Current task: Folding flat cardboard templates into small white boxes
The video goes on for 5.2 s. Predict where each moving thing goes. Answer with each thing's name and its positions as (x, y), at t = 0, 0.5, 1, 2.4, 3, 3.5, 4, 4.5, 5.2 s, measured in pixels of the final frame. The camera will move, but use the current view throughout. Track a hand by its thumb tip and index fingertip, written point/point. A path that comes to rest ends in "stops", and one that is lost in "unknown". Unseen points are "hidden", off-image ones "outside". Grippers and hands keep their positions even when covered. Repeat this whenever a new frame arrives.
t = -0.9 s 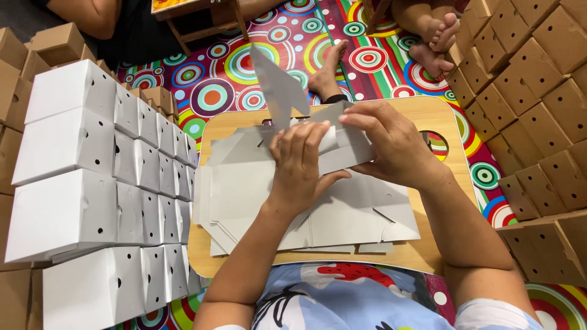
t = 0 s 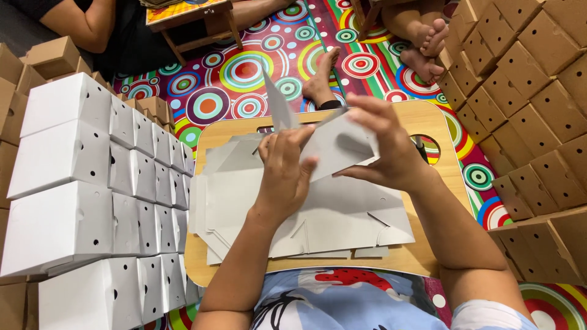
white cardboard box: (330, 147) (312, 145) (324, 155) (327, 173) (323, 171) (322, 166) (330, 157) (316, 155) (309, 161)
left hand: (323, 162)/(314, 128) (315, 197)/(281, 152) (285, 192)/(227, 143) (335, 202)/(312, 163) (314, 190)/(298, 162) (310, 184)/(290, 151) (330, 178)/(312, 139) (292, 171)/(264, 142) (326, 207)/(286, 156)
right hand: (334, 171)/(343, 112) (356, 193)/(377, 128) (330, 188)/(326, 126) (329, 147)/(319, 143) (350, 154)/(347, 140) (347, 145)/(348, 145) (326, 154)/(325, 99) (327, 183)/(325, 112) (330, 169)/(317, 123)

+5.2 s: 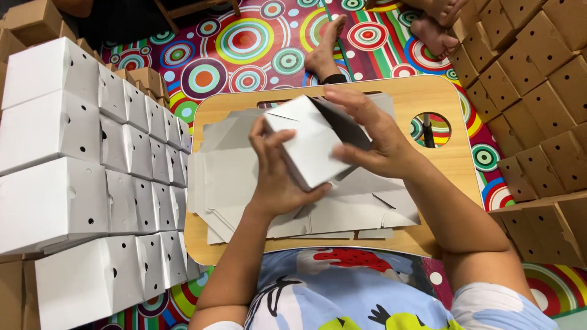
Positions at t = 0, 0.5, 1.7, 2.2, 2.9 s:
white cardboard box: (315, 142) (314, 151) (301, 150) (302, 149) (294, 145)
left hand: (331, 191)/(290, 137) (332, 193)/(295, 143) (313, 157)/(269, 122) (309, 161)/(269, 125) (283, 141)/(257, 114)
right hand: (338, 151)/(325, 100) (343, 135)/(321, 142) (335, 134)/(306, 115) (340, 135)/(308, 111) (322, 136)/(308, 109)

